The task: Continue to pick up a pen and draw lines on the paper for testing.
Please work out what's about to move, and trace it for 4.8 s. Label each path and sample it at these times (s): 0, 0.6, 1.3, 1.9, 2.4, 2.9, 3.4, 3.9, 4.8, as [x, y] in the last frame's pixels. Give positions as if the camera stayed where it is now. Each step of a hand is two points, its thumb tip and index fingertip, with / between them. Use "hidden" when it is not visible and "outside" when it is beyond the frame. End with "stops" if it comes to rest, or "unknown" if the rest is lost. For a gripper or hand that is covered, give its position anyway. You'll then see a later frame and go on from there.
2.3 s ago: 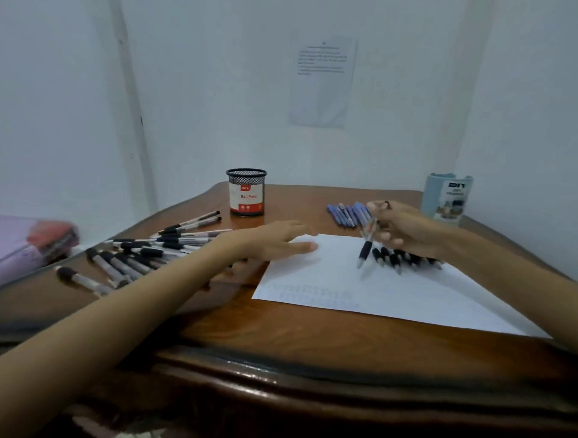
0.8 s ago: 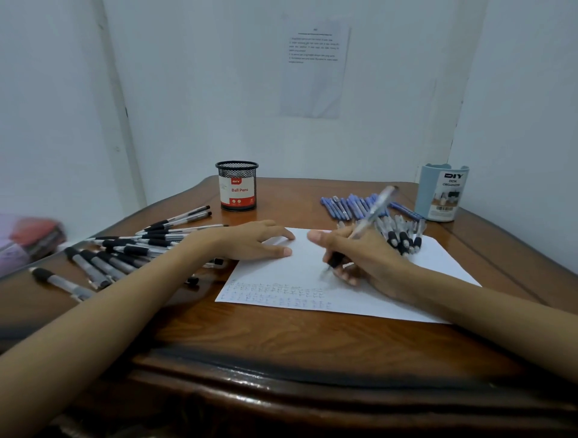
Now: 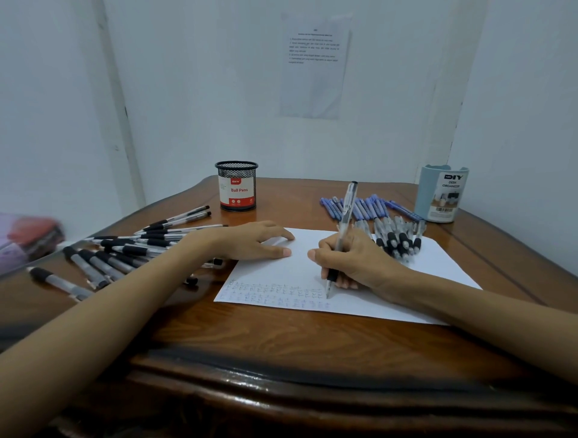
clear pen with black grip: [341, 237] [343, 235] [350, 225] [362, 236] [371, 233] [373, 240] [377, 241] hidden hidden
left hand: [291, 251]/[299, 238] [291, 251]/[299, 238] [291, 250]/[298, 238] [290, 250]/[299, 239] [290, 249]/[298, 238] [290, 251]/[299, 238] [289, 250]/[299, 238] [227, 223]/[234, 216] [186, 213]/[193, 214]
right hand: [307, 249]/[330, 270] [310, 246]/[329, 266] [316, 217]/[325, 259] [340, 200]/[322, 208] [345, 215]/[353, 205] [346, 232]/[345, 231] [362, 232]/[358, 236] [275, 229]/[268, 220] [279, 166]/[280, 173]

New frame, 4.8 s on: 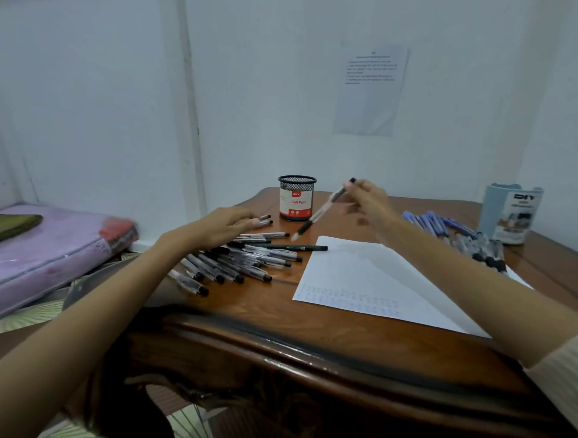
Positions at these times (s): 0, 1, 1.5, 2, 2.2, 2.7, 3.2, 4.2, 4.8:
clear pen with black grip: [323, 210] [407, 257] [438, 234] [422, 250] [421, 252] [417, 252] [420, 249] [434, 236] [422, 262]
left hand: [261, 220]/[263, 222] [356, 257]/[360, 245] stops
right hand: [344, 182]/[345, 188] [402, 231]/[397, 216] [417, 222]/[413, 230] [377, 255]/[408, 276] [375, 257]/[410, 274] [378, 261]/[409, 277] [381, 257]/[410, 271] [401, 218]/[402, 247] [398, 235]/[387, 251]

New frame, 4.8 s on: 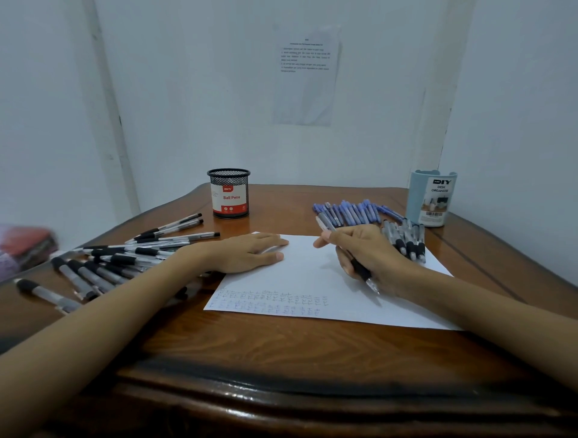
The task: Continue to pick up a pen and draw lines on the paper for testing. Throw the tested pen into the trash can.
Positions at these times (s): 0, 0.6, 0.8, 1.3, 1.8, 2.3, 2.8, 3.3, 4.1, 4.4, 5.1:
clear pen with black grip: [348, 253] [368, 227] [392, 239] hidden hidden hidden hidden hidden hidden hidden hidden
dark green pen: hidden hidden hidden [220, 249] [212, 243] [375, 220] [352, 243] [351, 247] [357, 239] [365, 226] [77, 279]
left hand: [283, 253]/[290, 240] [282, 253]/[291, 240] [284, 254]/[293, 240] [215, 221]/[219, 215] [150, 235]/[156, 230] [280, 238]/[283, 230] [290, 256]/[298, 244] [290, 256]/[298, 244] [289, 256]/[298, 243] [285, 250]/[295, 242] [28, 253]/[44, 245]
right hand: [324, 227]/[314, 245] [353, 211]/[357, 212] [377, 220]/[377, 214] [282, 214]/[280, 208] [229, 241]/[229, 238] [360, 193]/[372, 211] [306, 253]/[343, 265] [311, 260]/[344, 269] [321, 257]/[346, 262] [317, 231]/[330, 249] [54, 278]/[59, 272]

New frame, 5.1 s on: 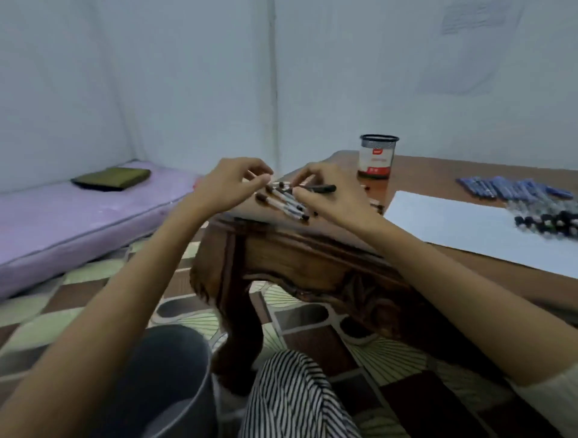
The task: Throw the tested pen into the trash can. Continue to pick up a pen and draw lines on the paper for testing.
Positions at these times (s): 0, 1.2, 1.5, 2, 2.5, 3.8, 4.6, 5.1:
dark green pen: [309, 189] outside outside hidden hidden hidden hidden hidden
clear pen with black grip: hidden hidden hidden [299, 190] [399, 151] [479, 192] [492, 182] [513, 199]
left hand: [268, 175]/[271, 173] [94, 299]/[100, 288] [173, 196]/[176, 191] [264, 178]/[269, 174] [334, 165]/[338, 160] [427, 213]/[430, 205] stops
right hand: [291, 188]/[291, 186] [145, 292]/[133, 285] [242, 187]/[230, 181] [296, 191]/[304, 193] [403, 102]/[414, 110] [469, 196]/[461, 196] [485, 186]/[478, 170] [470, 197]/[483, 222]

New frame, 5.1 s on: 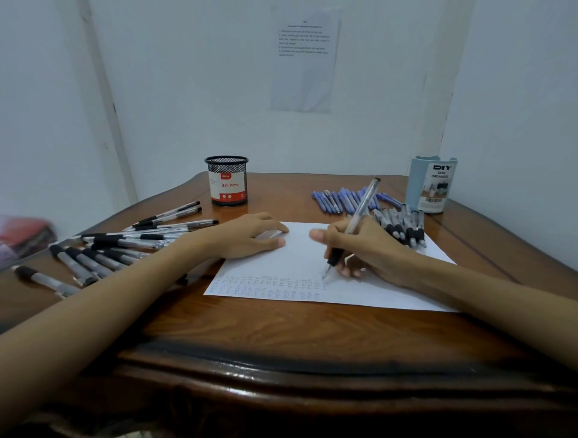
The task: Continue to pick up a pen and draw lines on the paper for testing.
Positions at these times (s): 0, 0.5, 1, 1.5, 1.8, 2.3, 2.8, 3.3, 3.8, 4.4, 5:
clear pen with black grip: [351, 228] [351, 228] [352, 230] [353, 226] [354, 222] [361, 220] [361, 216] [388, 225] hidden hidden hidden
clear pen with black grip: [166, 214] [166, 214] [166, 214] [166, 214] [166, 214] [166, 214] [166, 214] [166, 214] [166, 214] [166, 214] [211, 170]
left hand: [284, 239]/[291, 231] [294, 241]/[305, 233] [293, 242]/[304, 234] [293, 242]/[305, 234] [293, 242]/[304, 234] [290, 240]/[297, 231] [289, 241]/[297, 231] [293, 240]/[300, 229] [242, 211]/[245, 203] [136, 209]/[134, 203] [148, 188]/[152, 182]
right hand: [312, 231]/[332, 255] [320, 249]/[345, 253] [320, 245]/[344, 252] [319, 241]/[343, 250] [318, 239]/[342, 250] [339, 184]/[331, 192] [338, 199]/[343, 198] [375, 209]/[376, 202] [323, 195]/[317, 198] [196, 205]/[177, 194] [219, 157]/[225, 160]

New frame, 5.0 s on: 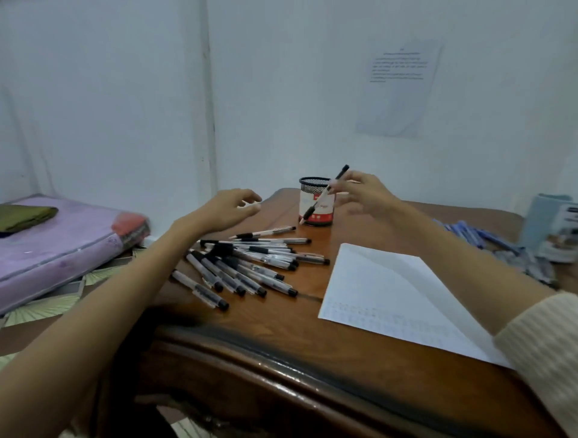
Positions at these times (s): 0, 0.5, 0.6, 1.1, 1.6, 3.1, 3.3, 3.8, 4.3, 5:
clear pen with black grip: [323, 195] [500, 259] [504, 256] [497, 263] [489, 277] [489, 276] [489, 275] [494, 274] [495, 291] [520, 266]
left hand: [261, 206]/[262, 200] [408, 270]/[398, 256] [405, 274]/[399, 259] [401, 276]/[398, 260] [389, 278]/[384, 259] [388, 272]/[391, 260] stops
right hand: [329, 182]/[333, 186] [495, 223]/[493, 208] [493, 221]/[495, 200] [473, 234]/[471, 214] [452, 252]/[422, 274] [433, 282]/[469, 307] [435, 283]/[471, 305] [432, 277]/[467, 304] [460, 242]/[435, 252] [494, 244]/[491, 223]

